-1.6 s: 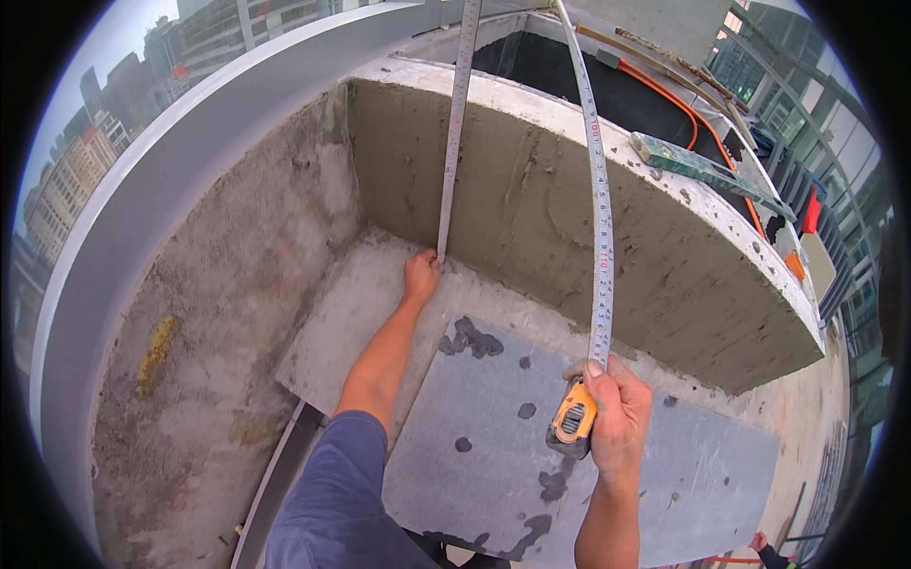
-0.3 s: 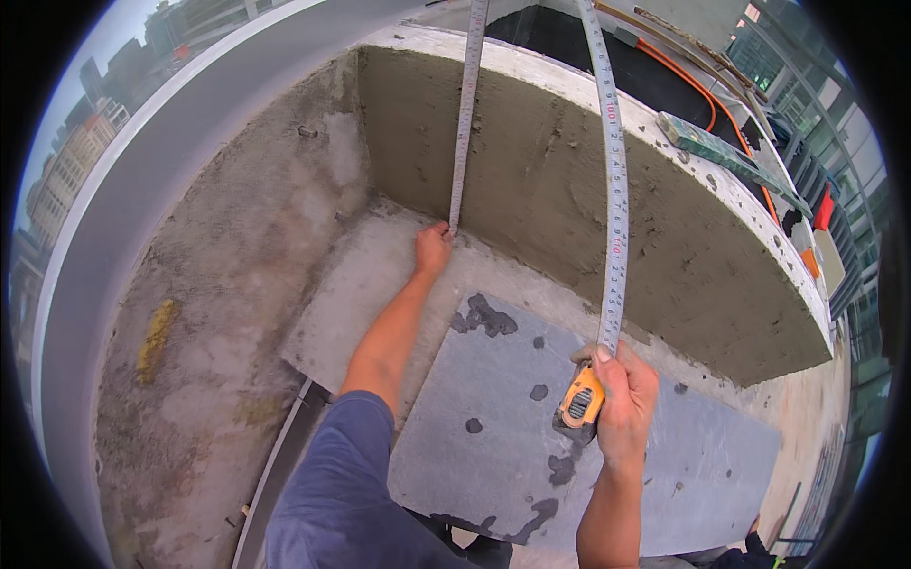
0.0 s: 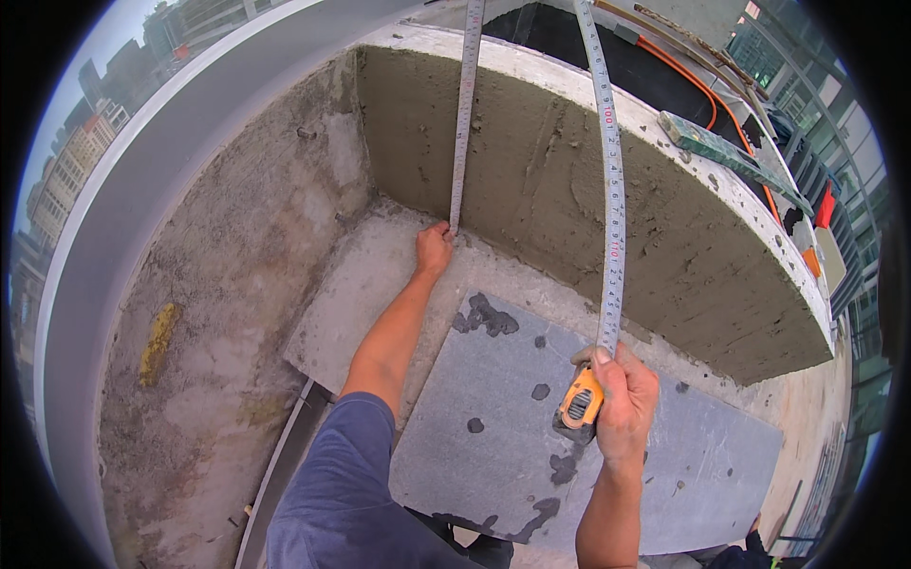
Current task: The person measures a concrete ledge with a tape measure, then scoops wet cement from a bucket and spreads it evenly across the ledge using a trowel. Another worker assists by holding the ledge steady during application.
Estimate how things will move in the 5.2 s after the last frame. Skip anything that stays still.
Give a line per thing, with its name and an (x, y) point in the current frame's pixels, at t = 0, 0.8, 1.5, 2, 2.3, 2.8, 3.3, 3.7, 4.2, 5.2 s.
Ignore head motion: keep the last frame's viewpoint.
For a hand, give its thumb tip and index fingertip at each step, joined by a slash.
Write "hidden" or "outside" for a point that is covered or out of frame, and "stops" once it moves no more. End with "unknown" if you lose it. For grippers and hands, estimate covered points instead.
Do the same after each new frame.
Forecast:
orange and black tape measure: (579, 403) (608, 545) outside outside outside outside outside outside outside outside
left hand: (451, 232)/(448, 229) (422, 315)/(426, 307) (374, 298)/(379, 284) (474, 279)/(476, 267) (501, 287)/(505, 280) (493, 287)/(496, 273) (419, 449)/(435, 429) (392, 469)/(409, 447) (401, 464)/(413, 444) (480, 391)/(504, 378)
right hand: (601, 353)/(582, 371) (633, 531)/(620, 522) outside outside outside outside outside outside outside outside

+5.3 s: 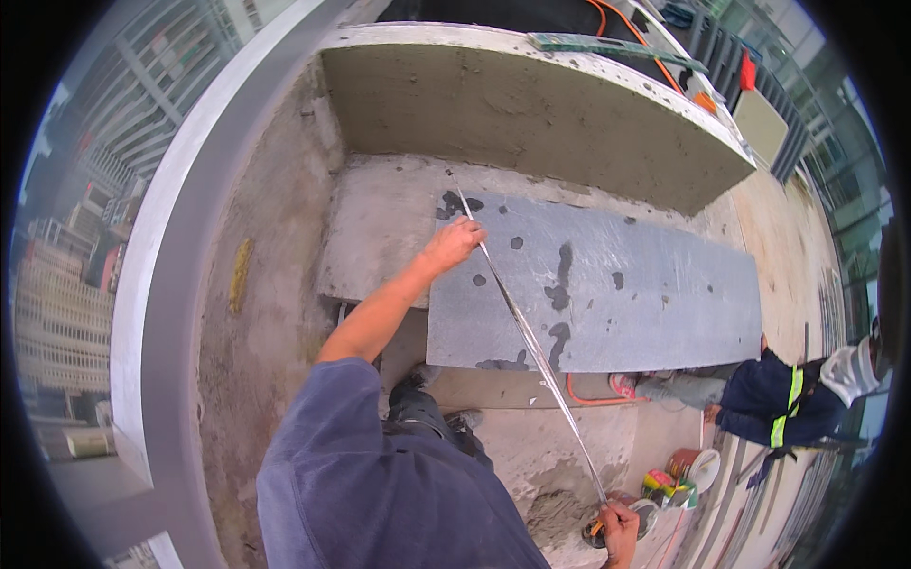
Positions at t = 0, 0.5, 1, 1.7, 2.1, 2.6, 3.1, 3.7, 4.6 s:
orange and black tape measure: (596, 532) (756, 525) (609, 271) (555, 203) (553, 205) (556, 209) (554, 214) (601, 373) (731, 424)
left hand: (474, 245)/(482, 235) (417, 214)/(424, 197) (367, 131)/(364, 133) (366, 113)/(360, 119) (367, 114)/(362, 120) (370, 114)/(364, 118) (364, 117)/(359, 121) (417, 130)/(419, 123) (719, 212)/(712, 210)
right hand: (605, 507)/(599, 515) (773, 509)/(775, 500) (618, 217)/(610, 216) (542, 144)/(542, 149) (542, 148)/(542, 153) (546, 152)/(545, 155) (542, 155)/(541, 159) (608, 350)/(600, 354) (745, 411)/(741, 412)

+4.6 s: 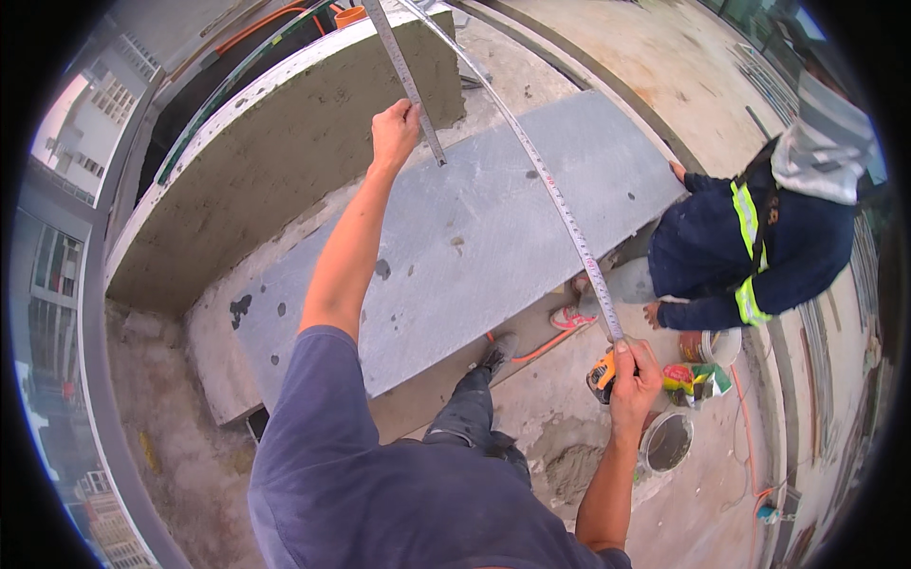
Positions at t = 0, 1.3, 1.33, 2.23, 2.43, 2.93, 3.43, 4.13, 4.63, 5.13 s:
orange and black tape measure: (605, 376) (606, 175) (606, 174) (598, 179) (599, 179) (596, 178) (594, 180) (632, 201) (626, 466) (463, 482)
left hand: (418, 106)/(412, 112) (430, 84)/(424, 92) (430, 83)/(424, 91) (428, 82)/(421, 90) (429, 82)/(421, 90) (430, 82)/(423, 90) (430, 82)/(423, 90) (435, 81)/(432, 82) (347, 324)/(348, 316) (396, 458)/(386, 451)
right hand: (620, 348)/(615, 350) (611, 115)/(611, 116) (610, 115)/(611, 115) (604, 115)/(605, 116) (604, 115)/(604, 117) (603, 114)/(603, 113) (602, 115)/(602, 114) (639, 172)/(634, 174) (636, 438)/(633, 430) (463, 457)/(463, 446)

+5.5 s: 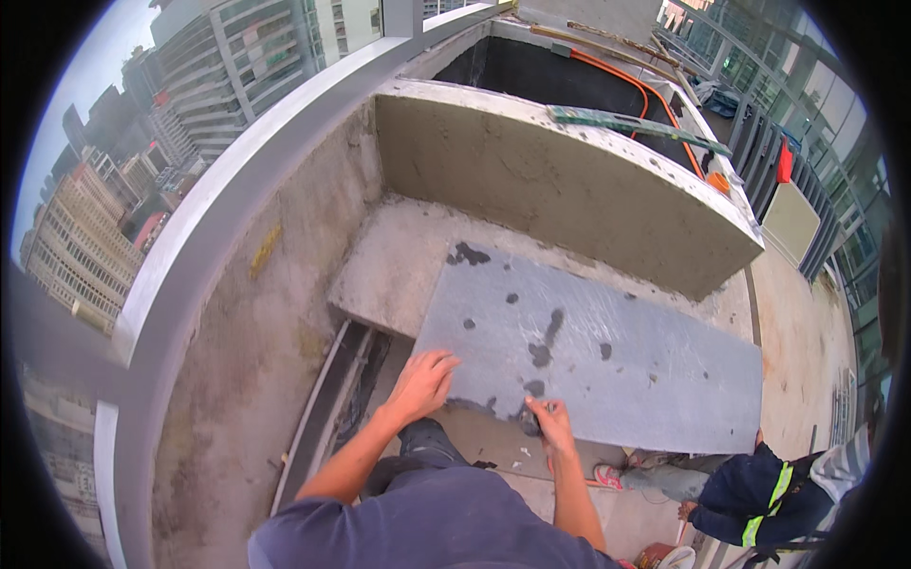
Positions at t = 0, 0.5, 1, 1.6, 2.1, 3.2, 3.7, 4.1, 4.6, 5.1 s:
orange and black tape measure: (530, 418) (438, 81) (445, 86) hidden hidden hidden hidden hidden hidden hidden
black-handled trowel: hidden hidden hidden (435, 557) (435, 557) outside outside outside outside outside
left hand: (450, 379)/(459, 363) (354, 366)/(356, 361) (372, 344)/(376, 342) (482, 444)/(484, 444) outside outside (544, 562)/(546, 562) outside outside outside
right hand: (528, 399)/(539, 401) (424, 81)/(445, 67) (437, 312)/(441, 311) outside/(382, 564) (416, 545)/(411, 543) (484, 562)/(481, 562) outside outside outside outside

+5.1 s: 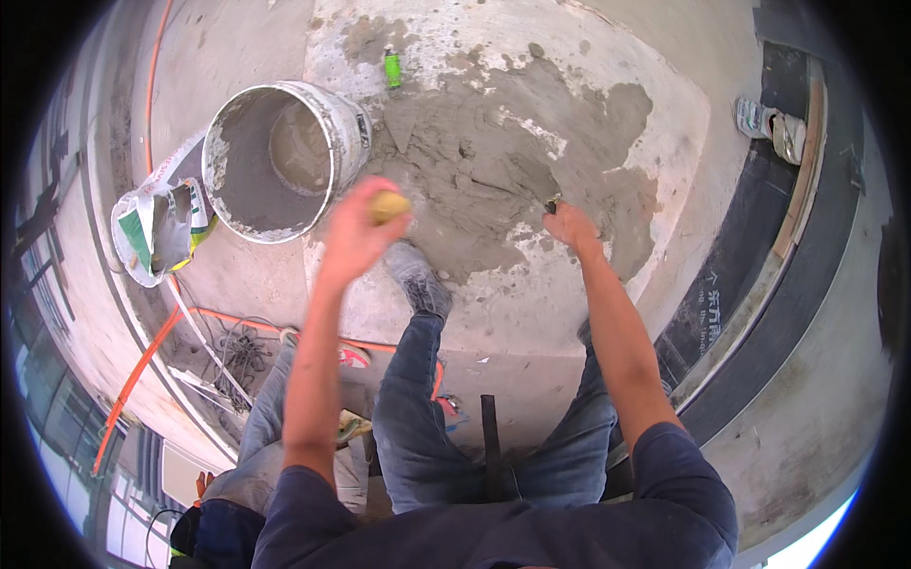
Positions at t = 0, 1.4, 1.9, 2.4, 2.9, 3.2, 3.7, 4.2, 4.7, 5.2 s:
black-handled trowel: (538, 199) (533, 282) (491, 167) (532, 203) (525, 212) (538, 259) (492, 193) (530, 251) (560, 173) (505, 220)
yellow sponge: (387, 208) (281, 179) (294, 170) (300, 174) (293, 172) (298, 166) (298, 170) (424, 167) hidden hidden
left hand: (405, 218)/(397, 191) (284, 175)/(264, 163) (296, 170)/(281, 161) (301, 175)/(289, 166) (298, 169)/(279, 164) (304, 164)/(286, 157) (301, 172)/(285, 164) (430, 166)/(418, 155) (437, 152)/(424, 163) (310, 159)/(302, 147)
right hand: (548, 219)/(559, 222) (529, 300)/(534, 289) (494, 188)/(502, 185) (540, 224)/(544, 206) (545, 241)/(547, 225) (531, 271)/(535, 266) (499, 222)/(511, 209) (527, 276)/(533, 268) (556, 200)/(563, 193) (514, 247)/(515, 233)

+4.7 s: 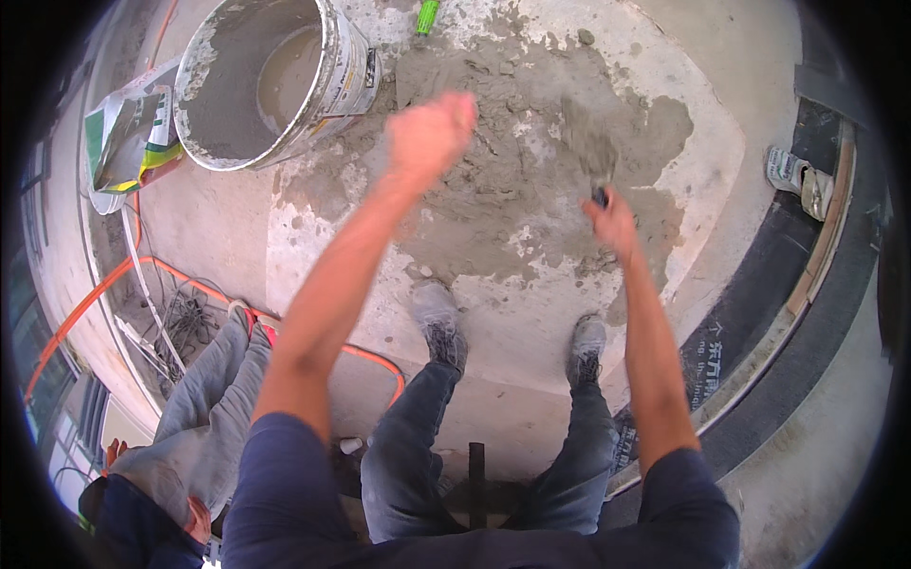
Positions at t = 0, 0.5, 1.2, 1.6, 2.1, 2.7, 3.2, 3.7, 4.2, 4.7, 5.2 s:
black-handled trowel: (596, 174) (520, 215) (516, 231) (532, 204) (554, 268) (488, 210) (499, 248) (513, 152) (572, 264) (496, 189) (459, 177)
yellow sponge: hidden hidden (255, 77) (454, 153) (430, 211) (404, 281) (394, 309) (356, 319) (346, 306) (323, 305) (325, 317)
left hand: (464, 98)/(442, 112) (310, 95)/(305, 81) (256, 62)/(278, 45) (459, 164)/(463, 146) (471, 167)/(473, 158) (409, 288)/(393, 261) (405, 311)/(387, 280) (360, 325)/(344, 298) (348, 310)/(335, 286) (324, 312)/(313, 290) (327, 323)/(315, 302)
right hand: (586, 204)/(594, 200) (523, 250)/(528, 233) (508, 257)/(508, 254) (529, 235)/(537, 230) (543, 289)/(550, 283) (485, 252)/(497, 236) (496, 266)/(503, 261) (514, 184)/(529, 173) (561, 282)/(564, 283) (497, 223)/(510, 203) (466, 210)/(482, 195)

